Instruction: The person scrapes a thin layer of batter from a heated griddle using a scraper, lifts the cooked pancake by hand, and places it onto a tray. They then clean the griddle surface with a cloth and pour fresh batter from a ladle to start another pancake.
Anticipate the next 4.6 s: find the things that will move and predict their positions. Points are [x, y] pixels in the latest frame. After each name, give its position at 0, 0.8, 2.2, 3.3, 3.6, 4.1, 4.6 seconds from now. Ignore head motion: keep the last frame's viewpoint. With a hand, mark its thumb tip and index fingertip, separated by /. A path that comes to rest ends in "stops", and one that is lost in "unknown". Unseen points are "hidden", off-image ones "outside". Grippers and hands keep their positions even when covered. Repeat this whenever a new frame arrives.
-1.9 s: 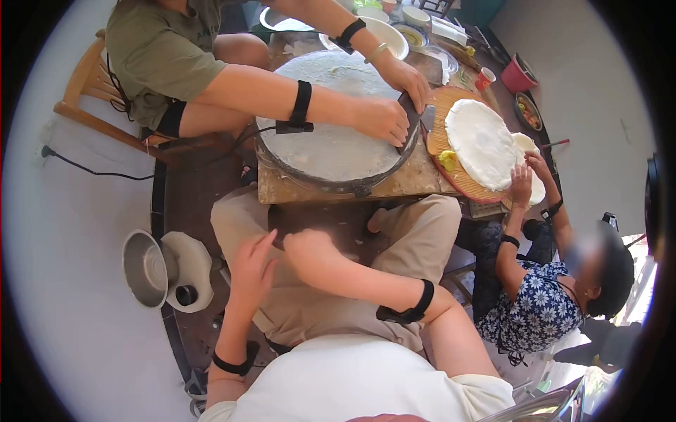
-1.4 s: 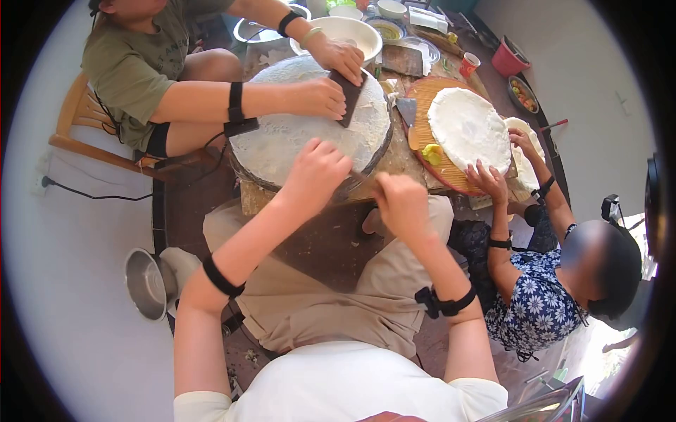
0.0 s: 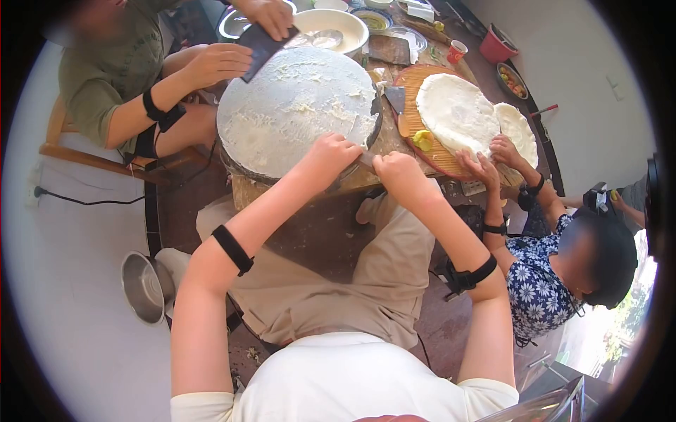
small flat brown scraper: [365, 158] [329, 185] [296, 139] [309, 167] [303, 217] [292, 224] [253, 140]
left hand: [343, 160]/[358, 153] [303, 185]/[313, 177] [273, 138]/[281, 135] [282, 176]/[288, 171] [284, 227]/[289, 221] [273, 235]/[277, 229] [233, 155]/[236, 152]
right hand: [385, 173]/[383, 171] [349, 196]/[351, 189] [305, 151]/[313, 144] [333, 167]/[330, 167] [321, 219]/[320, 217] [310, 222]/[309, 222] [274, 135]/[270, 134]

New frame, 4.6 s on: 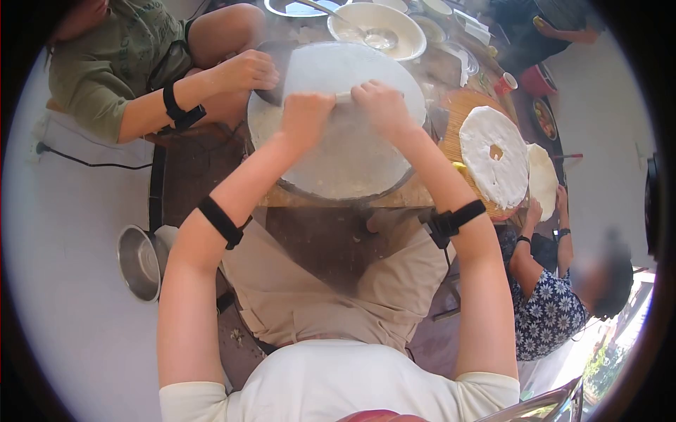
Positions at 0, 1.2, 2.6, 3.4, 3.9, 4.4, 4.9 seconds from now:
small flat brown scraper: [343, 101] [398, 140] [354, 126] [334, 48] [292, 88] [284, 121] [301, 122]
left hand: [316, 110]/[321, 109] [372, 148]/[373, 144] [322, 140]/[328, 137] [322, 45]/[327, 44] [280, 92]/[286, 85] [272, 124]/[276, 117] [283, 127]/[288, 119]
right hand: [365, 103]/[362, 101] [416, 145]/[409, 140] [380, 135]/[374, 131] [347, 58]/[344, 50] [306, 94]/[306, 90] [301, 125]/[300, 121] [320, 127]/[316, 124]

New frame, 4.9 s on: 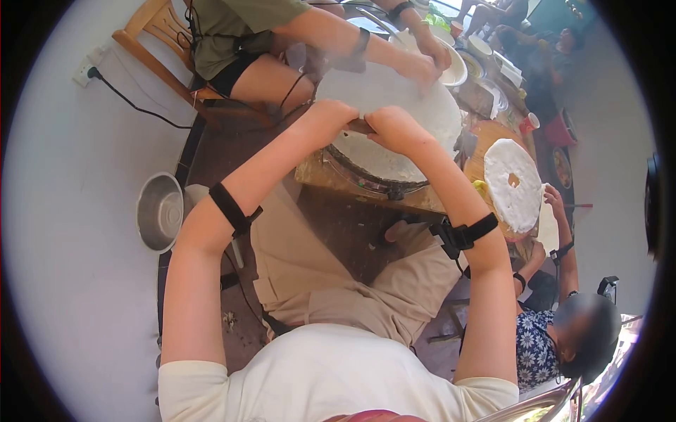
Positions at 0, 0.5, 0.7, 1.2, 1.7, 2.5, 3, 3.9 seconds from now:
small flat brown scraper: [360, 126] [343, 118] [314, 121] [383, 139] [392, 132] [400, 188] [401, 161] [344, 165]
left hand: [345, 126]/[351, 120] [334, 120]/[344, 114] [306, 117]/[319, 107] [366, 135]/[376, 129] [379, 125]/[383, 123] [382, 188]/[387, 180] [386, 153]/[388, 152] [329, 162]/[335, 155]
right hand: [374, 133]/[372, 129] [359, 129]/[357, 127] [329, 134]/[328, 130] [392, 152]/[399, 148] [397, 145]/[407, 140] [406, 200]/[418, 193] [403, 173]/[415, 169] [350, 181]/[361, 176]

